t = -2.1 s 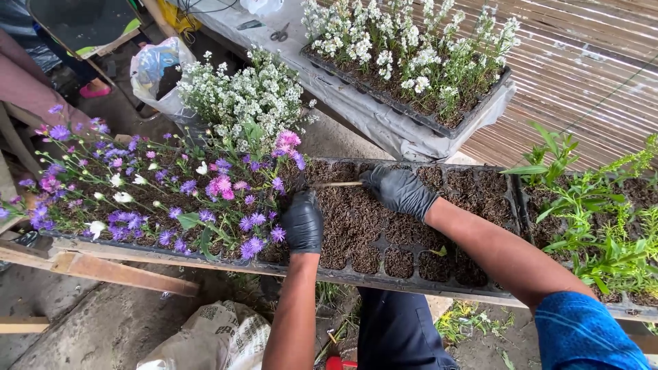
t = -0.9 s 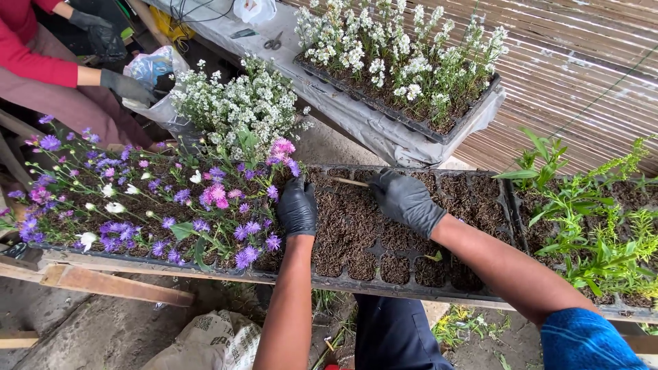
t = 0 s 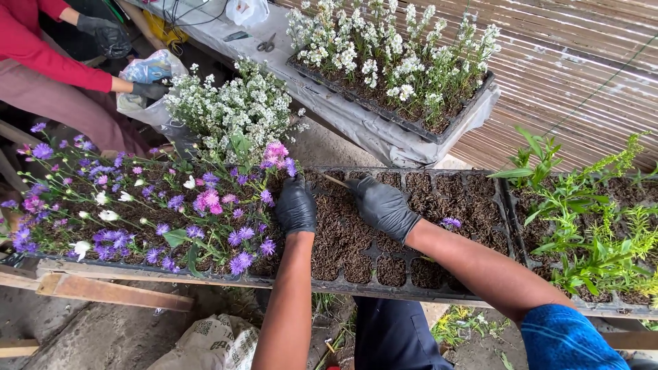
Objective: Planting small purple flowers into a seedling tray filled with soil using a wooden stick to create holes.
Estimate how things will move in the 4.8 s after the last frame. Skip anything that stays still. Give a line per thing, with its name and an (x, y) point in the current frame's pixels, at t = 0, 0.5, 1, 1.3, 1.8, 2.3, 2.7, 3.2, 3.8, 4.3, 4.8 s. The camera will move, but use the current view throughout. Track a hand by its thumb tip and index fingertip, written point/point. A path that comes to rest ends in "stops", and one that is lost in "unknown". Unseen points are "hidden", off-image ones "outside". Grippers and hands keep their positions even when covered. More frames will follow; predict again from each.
thin wooden stick: (338, 182) (332, 184) (335, 187) (333, 186) (332, 186) (335, 205) (338, 197) (328, 180) (343, 178) (331, 177) (324, 187)
left hand: (307, 185)/(302, 181) (306, 185)/(302, 184) (303, 189)/(299, 182) (303, 185)/(298, 184) (303, 187)/(300, 186) (305, 215)/(301, 215) (302, 216)/(299, 214) (303, 202)/(301, 202) (301, 186)/(297, 190) (302, 182)/(297, 189) (303, 181)/(302, 188)
right hand: (365, 199)/(359, 193) (357, 200)/(346, 193) (359, 206)/(348, 195) (356, 202)/(344, 193) (350, 197)/(348, 191) (369, 206)/(353, 197) (368, 192)/(364, 185) (355, 184)/(352, 175) (366, 196)/(362, 190) (357, 195)/(340, 184) (348, 206)/(341, 201)

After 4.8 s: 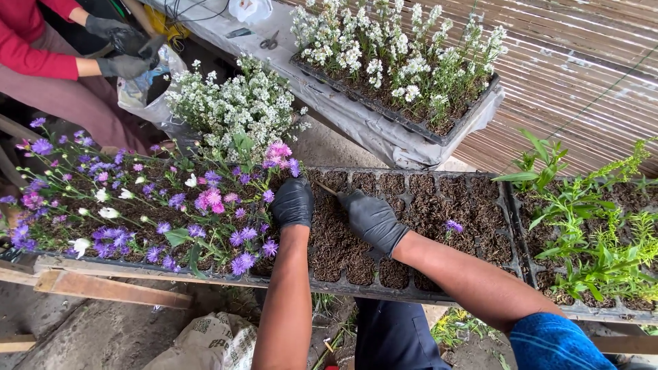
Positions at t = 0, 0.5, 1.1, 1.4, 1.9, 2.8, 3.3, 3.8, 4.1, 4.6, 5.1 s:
thin wooden stick: (328, 189) (332, 190) (360, 245) (371, 258) stops
small purple flower with stem: (453, 226) (453, 226) (453, 226) (453, 226) (447, 228) (372, 163) (339, 155) (335, 160) (334, 159) (331, 160) (328, 165)
left hand: (305, 181)/(304, 188) (302, 182)/(299, 197) (311, 216)/(308, 209) (345, 226)/(340, 217) (427, 258)/(418, 252) (336, 212)/(329, 205) (325, 212)/(321, 208) stops
right hand: (351, 208)/(344, 202) (354, 207)/(350, 203) (385, 265)/(378, 243) (437, 266)/(441, 256) (454, 275)/(455, 271) (357, 191)/(359, 191) (344, 181)/(345, 179) (341, 183)/(342, 180) stops

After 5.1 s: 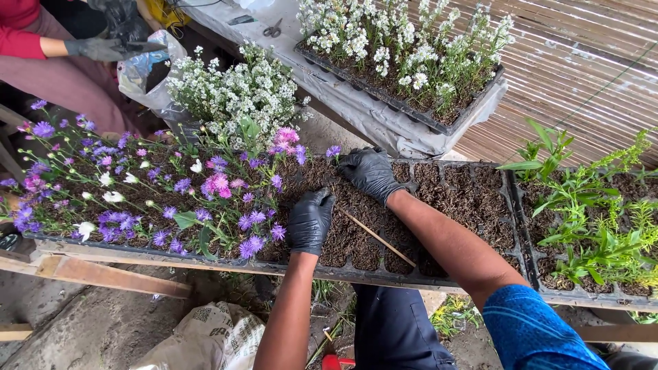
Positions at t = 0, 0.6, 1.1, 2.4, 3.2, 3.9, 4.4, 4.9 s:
thin wooden stick: (380, 239) (380, 239) (380, 239) (371, 218) (368, 194) (382, 189) (386, 187) (375, 188)
left hand: (330, 203)/(325, 197) (331, 202)/(326, 195) (329, 202)/(325, 195) (323, 224)/(319, 219) (328, 196)/(325, 190) (330, 183)/(324, 176) (333, 181)/(328, 176) (340, 200)/(337, 193)
right hand: (345, 172)/(343, 167) (341, 173)/(340, 167) (342, 174)/(341, 168) (400, 220)/(398, 216) (400, 204)/(403, 199) (410, 199)/(409, 195) (401, 205)/(395, 195) (399, 205)/(388, 194)

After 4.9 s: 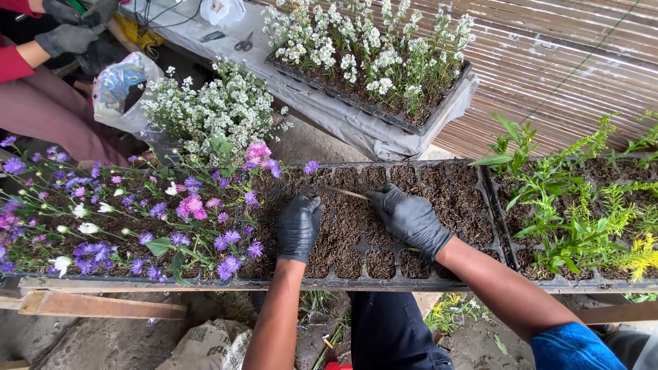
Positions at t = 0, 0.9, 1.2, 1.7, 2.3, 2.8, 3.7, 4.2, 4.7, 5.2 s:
thin wooden stick: (353, 193) (359, 195) (360, 214) (334, 224) (339, 207) (336, 192) (356, 187) (349, 182) stops
left hand: (323, 206)/(320, 200) (311, 190)/(307, 187) (301, 205)/(297, 209) (287, 231)/(280, 223) (292, 228)/(283, 221) (282, 214)/(293, 208) (309, 185)/(304, 176) (304, 186)/(304, 182) (310, 183)/(307, 179) (312, 188)/(312, 185)
right hand: (379, 207)/(368, 197) (382, 206)/(372, 198) (386, 210)/(383, 204) (364, 227)/(358, 221) (363, 216)/(361, 213) (379, 187)/(373, 182) (378, 198)/(380, 197) (365, 193)/(362, 189) (369, 196)/(365, 191) (368, 199)/(361, 193)

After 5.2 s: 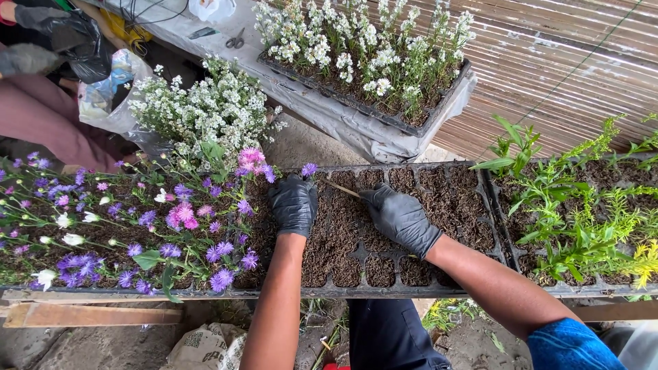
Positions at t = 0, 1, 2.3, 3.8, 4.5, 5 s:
thin wooden stick: (347, 190) (342, 190) (344, 177) (340, 171) (342, 174) (350, 178)
left hand: (309, 193)/(309, 189) (311, 194)/(307, 186) (304, 194)/(289, 185) (315, 196)/(294, 182) (315, 198)/(290, 182) (326, 207)/(308, 189)
right hand: (367, 205)/(359, 199) (365, 207)/(352, 193) (370, 196)/(358, 183) (371, 181)/(364, 174) (376, 185)/(367, 176) (379, 188)/(370, 179)

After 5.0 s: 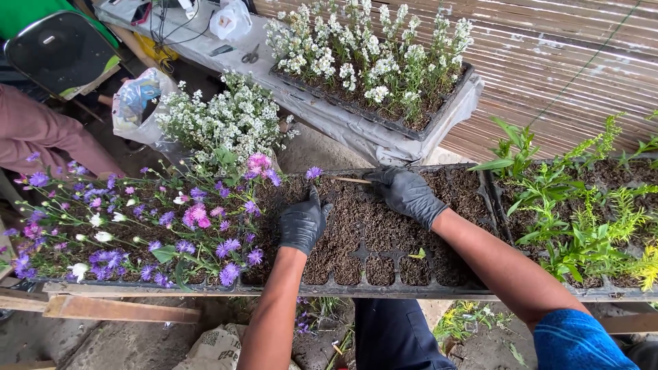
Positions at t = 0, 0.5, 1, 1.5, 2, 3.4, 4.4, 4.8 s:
thin wooden stick: (353, 180) (356, 187) (358, 184) (353, 183) (361, 188) (385, 235) (334, 225) (347, 218)
left hand: (329, 208)/(313, 191) (331, 211)/(313, 195) (334, 207)/(324, 190) (335, 210)/(323, 194) (323, 208)/(311, 195) (317, 219)/(311, 220) (315, 227)/(310, 218) (311, 230)/(306, 220)
right hand: (380, 189)/(372, 181) (380, 196)/(371, 188) (381, 195)/(373, 188) (376, 198)/(371, 192) (383, 200)/(377, 195) (397, 264)/(405, 257) (346, 258)/(348, 239) (373, 226)/(373, 213)

